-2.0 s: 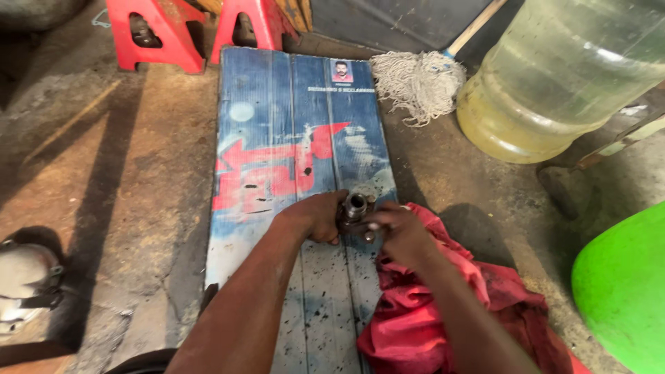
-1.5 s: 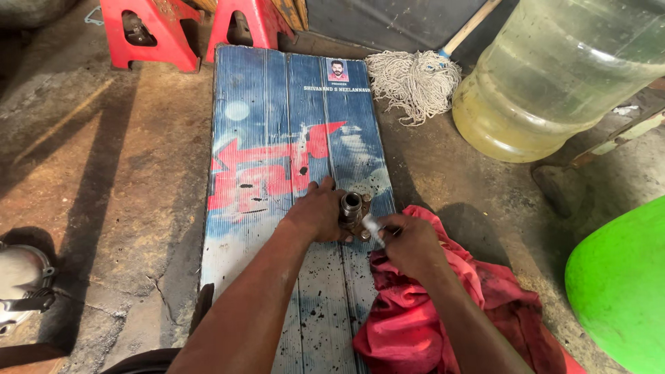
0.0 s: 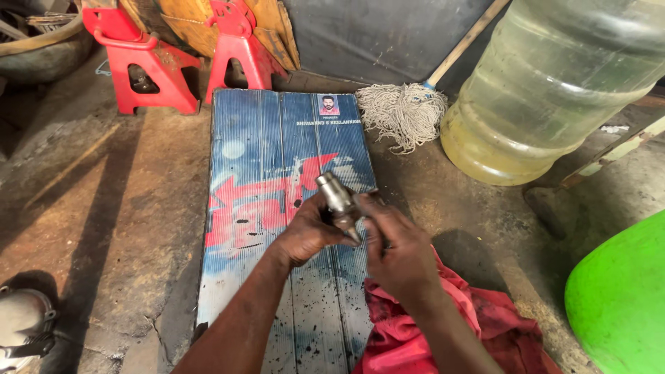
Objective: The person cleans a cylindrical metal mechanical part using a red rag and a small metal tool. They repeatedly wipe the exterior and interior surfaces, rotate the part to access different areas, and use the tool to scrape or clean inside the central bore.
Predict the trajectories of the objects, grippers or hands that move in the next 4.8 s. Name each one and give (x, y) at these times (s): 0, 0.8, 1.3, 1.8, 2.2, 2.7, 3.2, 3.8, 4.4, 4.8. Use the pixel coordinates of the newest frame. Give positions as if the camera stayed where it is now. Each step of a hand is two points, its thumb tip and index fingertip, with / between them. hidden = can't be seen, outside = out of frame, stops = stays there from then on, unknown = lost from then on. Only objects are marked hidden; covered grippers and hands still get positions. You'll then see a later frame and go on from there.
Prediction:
metal wheel hub with shaft and studs: (341, 206) (333, 208) (332, 207) (335, 201) (333, 199) (337, 201) (328, 196) stops
small flat grey metal tool: (364, 215) (347, 216) (343, 214) (366, 190) (358, 195) (369, 190) (349, 201) (364, 198) (343, 225) (391, 187)
left hand: (352, 243)/(353, 199) (345, 241)/(351, 197) (341, 241)/(350, 193) (330, 238)/(350, 191) (328, 240)/(347, 194) (331, 241)/(349, 195) (327, 238)/(347, 189) (333, 237)/(352, 186) (333, 234)/(345, 186) (329, 234)/(344, 188)
right hand: (372, 221)/(365, 197) (357, 221)/(352, 194) (353, 220)/(343, 193) (375, 209)/(369, 179) (370, 214)/(364, 179) (377, 210)/(373, 181) (361, 219)/(350, 196) (380, 210)/(367, 187) (363, 216)/(362, 190) (392, 209)/(394, 186)

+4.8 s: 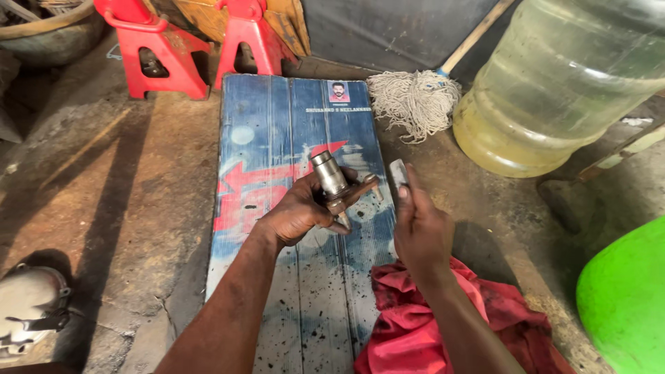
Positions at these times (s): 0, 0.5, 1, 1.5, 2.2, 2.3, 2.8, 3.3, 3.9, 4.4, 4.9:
metal wheel hub with shaft and studs: (338, 188) (339, 188) (342, 215) (339, 235) (341, 235) (338, 234) (344, 241) stops
small flat grey metal tool: (400, 178) (397, 171) (386, 211) (366, 237) (366, 245) (363, 241) (369, 241) (368, 237) (366, 231) (364, 244) (362, 233)
left hand: (336, 224)/(352, 178) (339, 223)/(354, 178) (348, 229)/(347, 196) (330, 259)/(347, 204) (355, 254)/(340, 214) (355, 252)/(343, 211) (346, 261)/(352, 221) (327, 274)/(351, 222) (330, 273)/(350, 223) stops
right hand: (401, 199)/(403, 176) (393, 192)/(392, 168) (397, 211)/(391, 205) (360, 245)/(366, 235) (360, 254)/(361, 249) (360, 244)/(360, 234) (363, 243)/(359, 236) (366, 242)/(371, 241) (364, 236)/(375, 227) (362, 244)/(370, 242) (364, 240)/(372, 236)

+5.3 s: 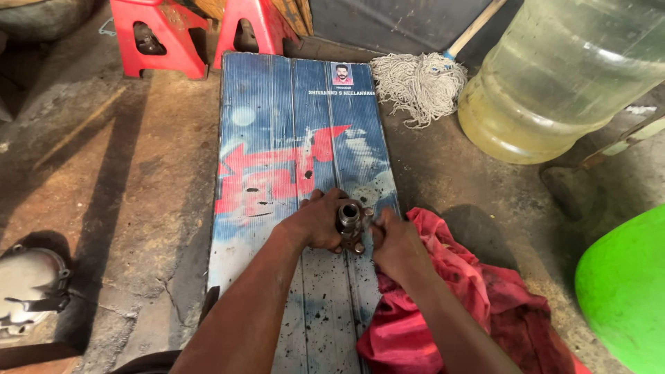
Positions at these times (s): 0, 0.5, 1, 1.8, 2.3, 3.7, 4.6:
metal wheel hub with shaft and studs: (351, 222) (348, 223) (341, 220) (355, 219) (376, 236) (350, 216) (348, 222)
small flat grey metal tool: (374, 224) (376, 224) hidden hidden hidden hidden (403, 215)
red rag: (455, 298) (455, 298) (444, 309) (441, 299) (428, 291) (449, 285) (459, 286)
left hand: (340, 256)/(350, 209) (337, 256)/(352, 209) (321, 252)/(326, 191) (335, 237)/(344, 182) (363, 248)/(384, 200) (336, 256)/(354, 200) (330, 253)/(347, 194)
right hand: (372, 231)/(378, 228) (383, 226)/(382, 220) (405, 265)/(411, 241) (412, 254)/(397, 246) (400, 238)/(380, 221) (474, 208)/(483, 202) (398, 215)/(396, 211)

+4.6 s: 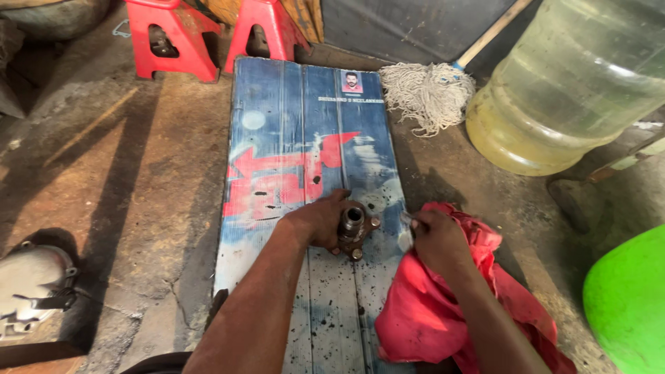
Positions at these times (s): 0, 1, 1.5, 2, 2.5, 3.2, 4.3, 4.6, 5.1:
metal wheel hub with shaft and studs: (353, 226) (351, 226) (352, 226) (356, 224) (361, 218) (364, 214) (370, 223) (367, 219) (366, 216)
small flat grey metal tool: (410, 221) (367, 233) (369, 232) (372, 233) (375, 229) (378, 228) (390, 219) (388, 223) (388, 226)
left hand: (335, 258)/(354, 199) (341, 265)/(358, 206) (346, 265)/(358, 207) (351, 263)/(358, 209) (369, 250)/(352, 200) (366, 241)/(346, 199) (375, 274)/(360, 187) (379, 266)/(347, 186) (372, 247)/(338, 187)
right hand: (405, 222)/(403, 217) (373, 235)/(366, 222) (374, 234)/(372, 224) (370, 238)/(369, 231) (375, 229)/(374, 220) (375, 226)/(374, 221) (382, 220)/(381, 217) (382, 221)/(378, 219) (381, 228)/(381, 225)

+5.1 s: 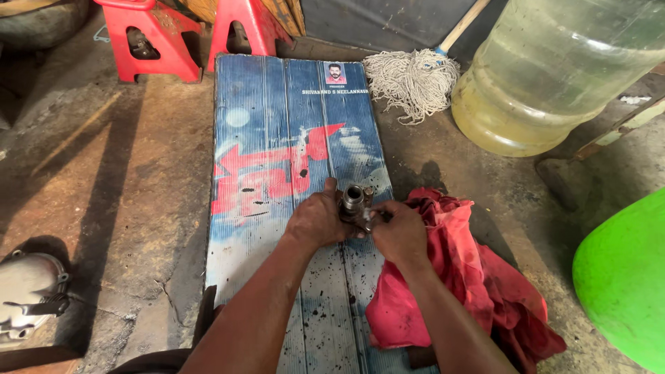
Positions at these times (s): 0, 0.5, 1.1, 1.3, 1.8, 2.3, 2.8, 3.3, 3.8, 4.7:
metal wheel hub with shaft and studs: (354, 207) (353, 208) (353, 211) (352, 209) (358, 207) (378, 240) (327, 203) (341, 190) (390, 224) (385, 217)
small flat grey metal tool: (375, 215) (371, 211) (374, 214) (374, 216) (417, 197) (495, 241) stops
red rag: (457, 280) (457, 280) (457, 280) (457, 280) (457, 280) (457, 280) (457, 280) (420, 247) (474, 279) (471, 281)
left hand: (361, 237)/(325, 180) (359, 238)/(340, 192) (343, 256)/(343, 198) (350, 249)/(341, 199) (359, 244)/(336, 199) (366, 293)/(374, 204) (357, 207)/(327, 181) (348, 179)/(340, 156) (405, 241)/(404, 206) (401, 216)/(400, 201)
right hand: (370, 218)/(370, 215) (368, 211)/(369, 208) (373, 210)/(373, 206) (371, 214)/(372, 211) (418, 197)/(419, 190) (397, 212)/(389, 216) (447, 241)/(477, 242) (455, 239)/(454, 250) (385, 257)/(393, 244) (374, 236)/(384, 220)

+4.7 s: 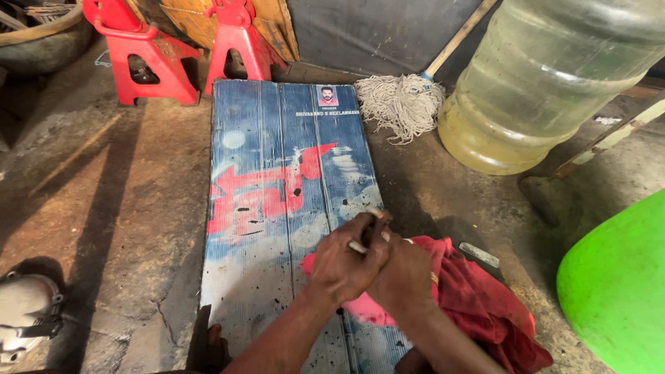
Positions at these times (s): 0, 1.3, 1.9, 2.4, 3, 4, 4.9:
metal wheel hub with shaft and studs: (369, 233) (359, 219) (292, 189) (324, 214) (351, 234) (352, 248) (333, 209)
small flat grey metal tool: (479, 253) (479, 253) (479, 253) (495, 247) (385, 222) (370, 222) (396, 228)
red rag: (447, 293) (424, 283) (393, 309) (338, 335) (338, 335) (338, 335) (365, 301)
left hand: (383, 231)/(383, 216) (363, 231)/(370, 203) (228, 170)/(293, 152) (253, 165)/(348, 177) (313, 185)/(368, 197) (337, 193)/(369, 217) (324, 194)/(328, 179)
right hand: (360, 251)/(370, 235) (376, 239)/(368, 223) (413, 320)/(412, 293) (466, 250)/(473, 244) (379, 225)/(381, 213) (369, 235)/(356, 235) (406, 233)/(401, 240)

